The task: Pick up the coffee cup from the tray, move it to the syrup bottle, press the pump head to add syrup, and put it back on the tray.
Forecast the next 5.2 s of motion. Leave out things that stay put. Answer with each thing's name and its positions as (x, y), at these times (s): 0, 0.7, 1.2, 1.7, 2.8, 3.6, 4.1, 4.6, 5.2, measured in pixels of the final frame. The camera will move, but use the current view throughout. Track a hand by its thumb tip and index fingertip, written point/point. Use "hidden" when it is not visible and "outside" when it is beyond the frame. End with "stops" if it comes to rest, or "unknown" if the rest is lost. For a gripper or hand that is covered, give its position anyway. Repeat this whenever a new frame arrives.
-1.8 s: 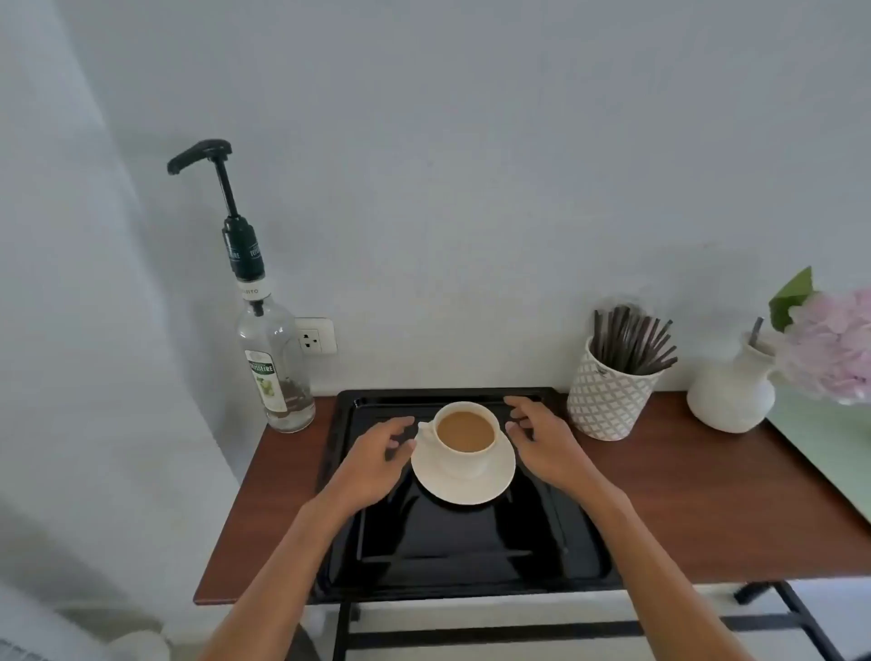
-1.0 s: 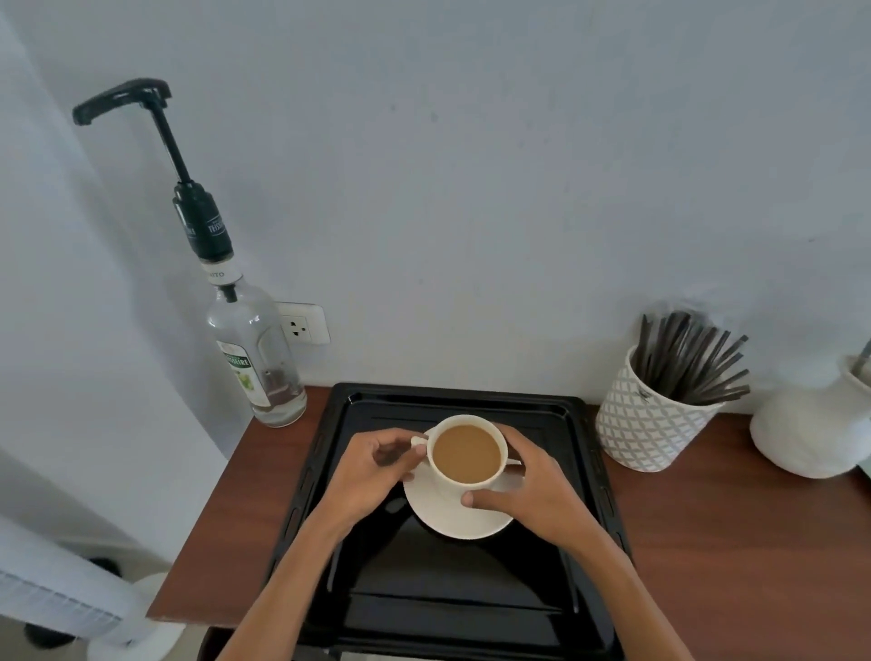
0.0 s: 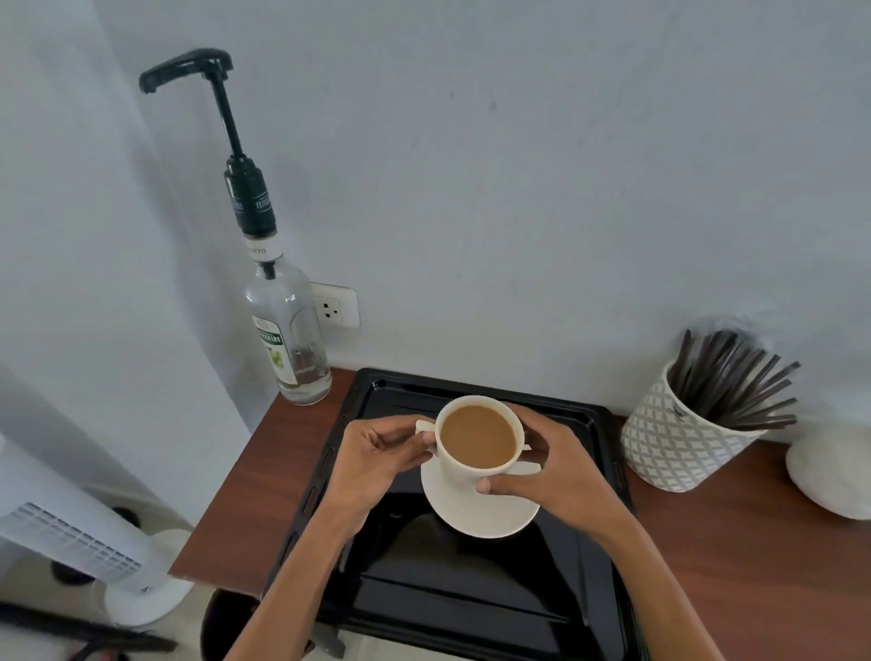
white coffee cup: (478, 442) (377, 400) (267, 344) (196, 291) (153, 185) (150, 155) (144, 145) (139, 143) (135, 152)
dark green syrup pump head: (191, 65) (191, 65) (191, 65) (191, 65) (241, 100) (244, 101) (243, 105) (244, 106) (246, 114)
left hand: (434, 428)/(442, 417) (318, 390)/(331, 374) (197, 336)/(219, 320) (137, 276)/(150, 269) (91, 164)/(82, 146) (87, 138)/(73, 114) (76, 122)/(69, 100) (63, 118)/(73, 102) (55, 126)/(71, 111)
right hand: (472, 488)/(480, 410) (377, 441)/(384, 369) (261, 376)/(278, 307) (184, 319)/(209, 254) (161, 20)/(194, 126) (169, 30)/(186, 112) (172, 41)/(184, 110) (177, 42)/(190, 113) (173, 31)/(195, 123)

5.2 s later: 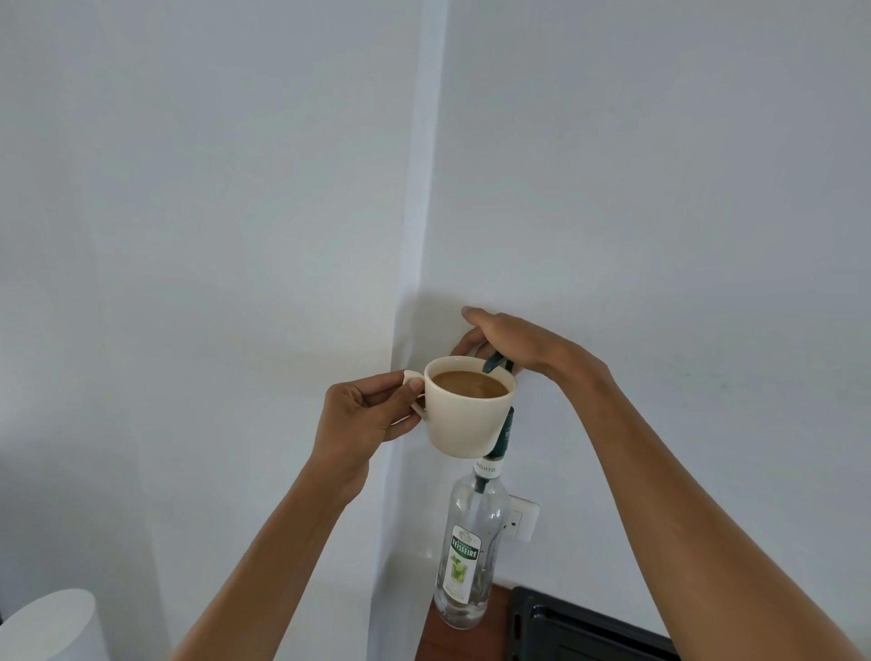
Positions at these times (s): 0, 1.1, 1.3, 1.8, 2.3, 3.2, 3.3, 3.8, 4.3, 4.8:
white coffee cup: (468, 405) (472, 408) (472, 409) (471, 409) (466, 407) (473, 409) (473, 409) (473, 411) (471, 410) (482, 433)
dark green syrup pump head: (497, 360) (498, 351) (497, 353) (497, 349) (498, 349) (494, 355) (495, 354) (498, 350) (499, 350) (505, 341)
left hand: (417, 381)/(423, 369) (420, 385)/(426, 373) (420, 386)/(427, 372) (420, 384)/(428, 372) (414, 383)/(422, 371) (420, 385)/(426, 372) (421, 387)/(427, 372) (421, 387)/(429, 374) (418, 385)/(427, 372) (429, 408)/(439, 395)
right hand: (467, 307)/(453, 360) (468, 298)/(460, 360) (467, 300)/(459, 361) (467, 291)/(456, 356) (464, 289)/(456, 357) (461, 296)/(458, 362) (460, 295)/(458, 363) (466, 283)/(456, 354) (466, 278)/(454, 353) (539, 274)/(510, 313)

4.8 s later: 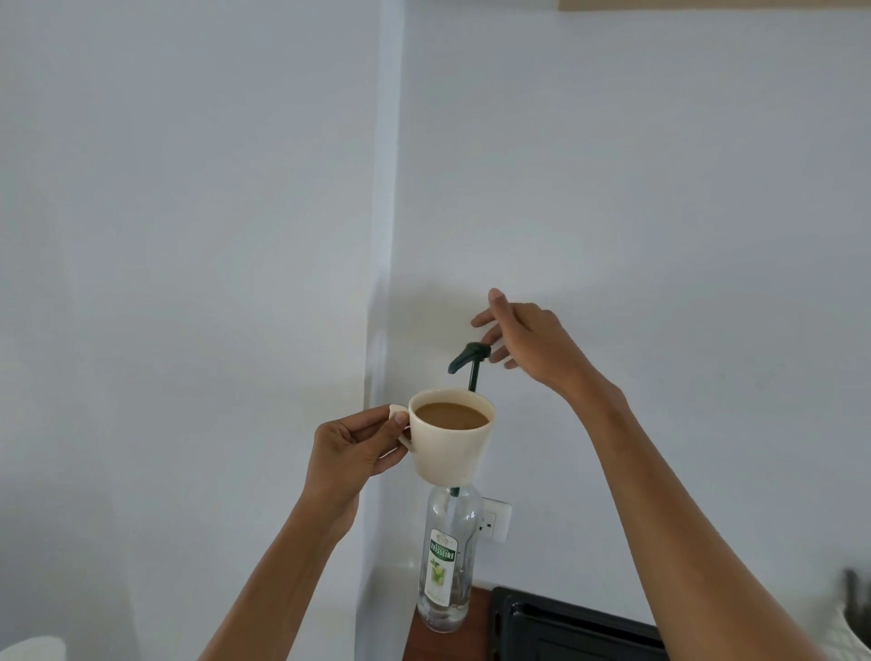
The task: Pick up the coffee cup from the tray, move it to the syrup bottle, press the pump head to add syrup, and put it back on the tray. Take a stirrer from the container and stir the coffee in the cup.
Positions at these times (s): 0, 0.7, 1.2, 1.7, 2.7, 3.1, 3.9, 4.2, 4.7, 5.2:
white coffee cup: (450, 436) (570, 557) (679, 659) outside outside stops
left hand: (402, 417)/(410, 405) (510, 532)/(514, 520) (620, 640)/(621, 616) outside outside outside outside outside outside outside
right hand: (495, 290)/(473, 326) (602, 595)/(592, 522) outside/(696, 614) outside outside outside outside outside outside outside

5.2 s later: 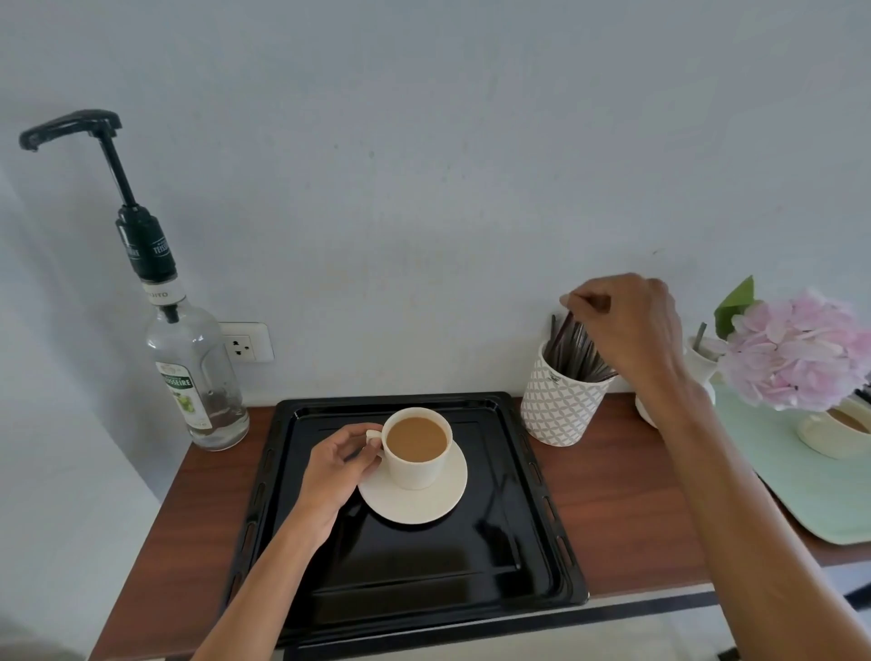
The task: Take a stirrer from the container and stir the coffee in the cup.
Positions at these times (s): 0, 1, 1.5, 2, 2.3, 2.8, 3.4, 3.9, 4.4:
brown coffee stirrer: (566, 324) (427, 422) (418, 403) (424, 402) (441, 422) (423, 416) (442, 409) (455, 415) (457, 422)
right hand: (568, 293)/(567, 299) (414, 378)/(421, 395) (412, 362)/(417, 387) (432, 362)/(431, 386) (456, 376)/(450, 406) (439, 379)/(433, 406) (458, 375)/(453, 402) (470, 375)/(468, 408) (468, 377)/(476, 413)

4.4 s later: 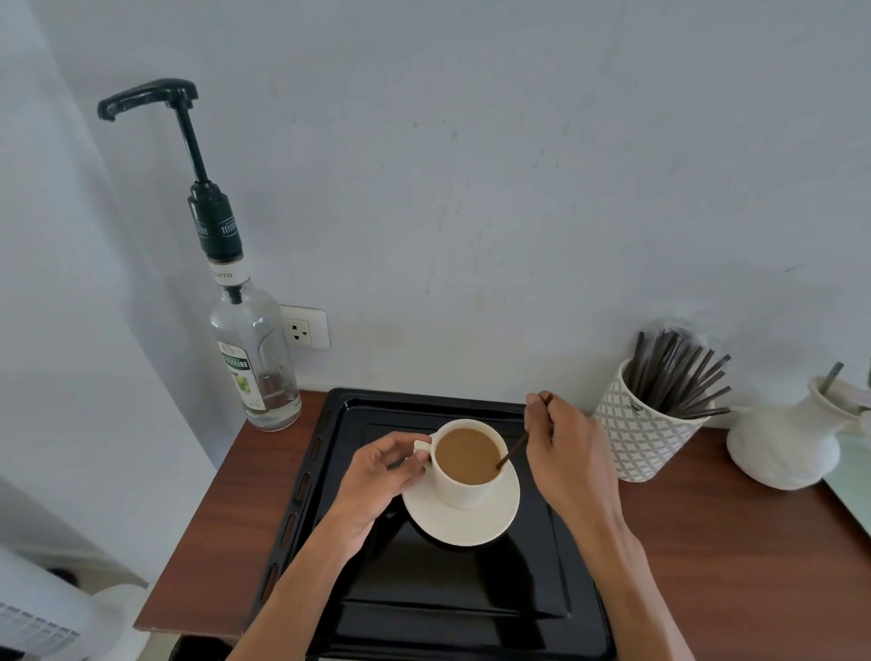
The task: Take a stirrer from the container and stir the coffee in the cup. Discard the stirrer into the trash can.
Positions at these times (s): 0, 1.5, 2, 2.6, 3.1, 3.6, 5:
brown coffee stirrer: (517, 446) (496, 431) (504, 430) (521, 444) (392, 470) (113, 516) (227, 618)
left hand: (429, 454)/(434, 443) (427, 455)/(432, 442) (427, 450)/(431, 435) (392, 458)/(401, 444) (269, 475)/(281, 457) outside/(14, 508) (191, 522)/(153, 473)
right hand: (535, 397)/(540, 438) (518, 395)/(510, 427) (529, 390)/(519, 425) (578, 415)/(552, 441) (481, 451)/(438, 474) (172, 472)/(145, 495) (227, 612)/(226, 615)

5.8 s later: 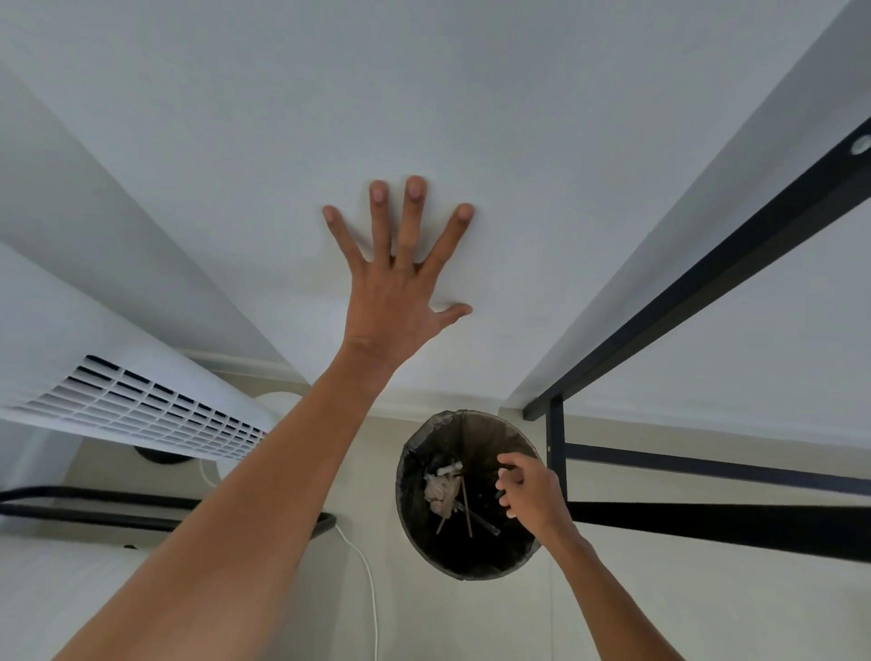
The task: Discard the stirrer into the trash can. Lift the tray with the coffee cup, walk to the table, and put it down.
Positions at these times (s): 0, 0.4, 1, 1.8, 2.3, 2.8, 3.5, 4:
left hand: (473, 307)/(449, 195) (449, 366)/(432, 271) unknown
right hand: (508, 471)/(503, 456) (523, 467)/(529, 443) unknown

